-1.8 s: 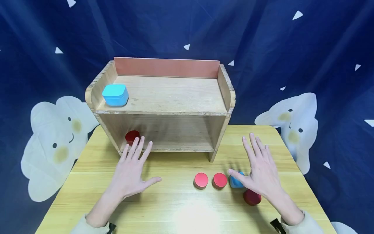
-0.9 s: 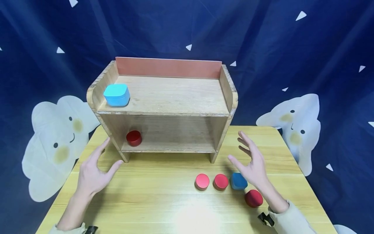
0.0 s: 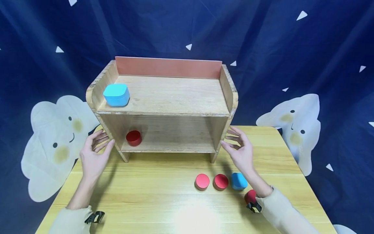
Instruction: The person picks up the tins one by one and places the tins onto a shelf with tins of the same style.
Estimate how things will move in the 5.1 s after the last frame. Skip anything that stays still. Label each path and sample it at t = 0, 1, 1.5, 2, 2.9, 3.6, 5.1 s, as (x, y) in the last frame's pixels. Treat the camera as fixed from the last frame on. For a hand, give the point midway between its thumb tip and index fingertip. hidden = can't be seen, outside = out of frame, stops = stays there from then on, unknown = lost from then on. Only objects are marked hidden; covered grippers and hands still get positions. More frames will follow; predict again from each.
wooden two-tier shelf: (165, 109) (165, 109) (165, 109) (166, 109) (166, 109) (180, 109) (208, 108)
left hand: (105, 136) (107, 132) (107, 133) (107, 133) (107, 134) (121, 132) (148, 132)
right hand: (225, 135) (222, 133) (222, 133) (222, 134) (222, 134) (234, 135) (259, 132)

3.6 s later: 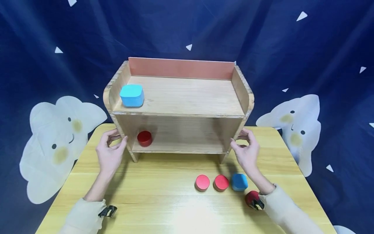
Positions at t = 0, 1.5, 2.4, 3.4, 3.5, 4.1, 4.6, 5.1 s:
wooden two-tier shelf: (180, 110) (209, 108) stops
round red tin: (202, 183) (202, 183) (202, 183) (202, 183) (202, 183) (201, 183) (200, 178) (198, 166)
left hand: (121, 133) (148, 133) stops
right hand: (235, 135) (259, 133) (227, 165) (201, 182) (200, 183) (199, 184) (197, 179) (195, 168)

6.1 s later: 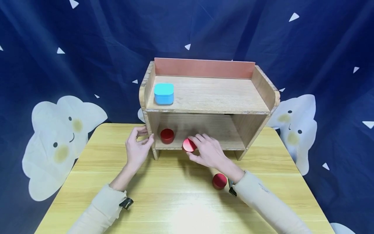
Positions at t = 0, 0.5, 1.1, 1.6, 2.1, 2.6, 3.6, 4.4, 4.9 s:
round red tin: (189, 146) (186, 142) (183, 138) stops
right hand: (188, 146) (184, 142) (181, 138) (180, 137) (187, 144) (197, 157) (212, 177) (217, 183) (218, 182)

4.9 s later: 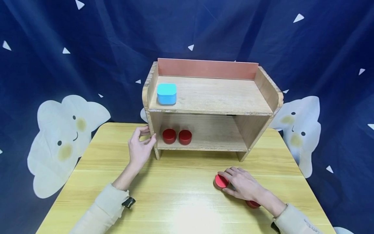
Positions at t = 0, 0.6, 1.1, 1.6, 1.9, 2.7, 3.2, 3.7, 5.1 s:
round red tin: (221, 182) (219, 181) (218, 180) (215, 175) (215, 172) (213, 157) (209, 148) (205, 144) (200, 140)
right hand: (220, 183) (218, 181) (216, 181) (213, 178) (213, 174) (211, 158) (207, 149) (203, 145) (199, 141)

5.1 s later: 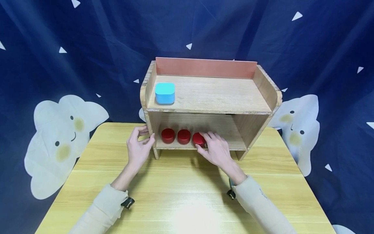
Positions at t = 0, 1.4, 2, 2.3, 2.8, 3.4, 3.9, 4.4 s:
right hand: (198, 140) (200, 139) (208, 147) (209, 153) (214, 162) (223, 170) (227, 177) (233, 178)

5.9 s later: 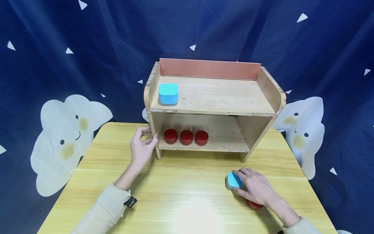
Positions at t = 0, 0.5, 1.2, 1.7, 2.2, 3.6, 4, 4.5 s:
square blue tin: (235, 181) (230, 180) (223, 175) (218, 169) (216, 160) (208, 134) (204, 124) (200, 109)
right hand: (232, 181) (228, 182) (220, 177) (216, 170) (213, 160) (204, 134) (201, 124) (197, 109)

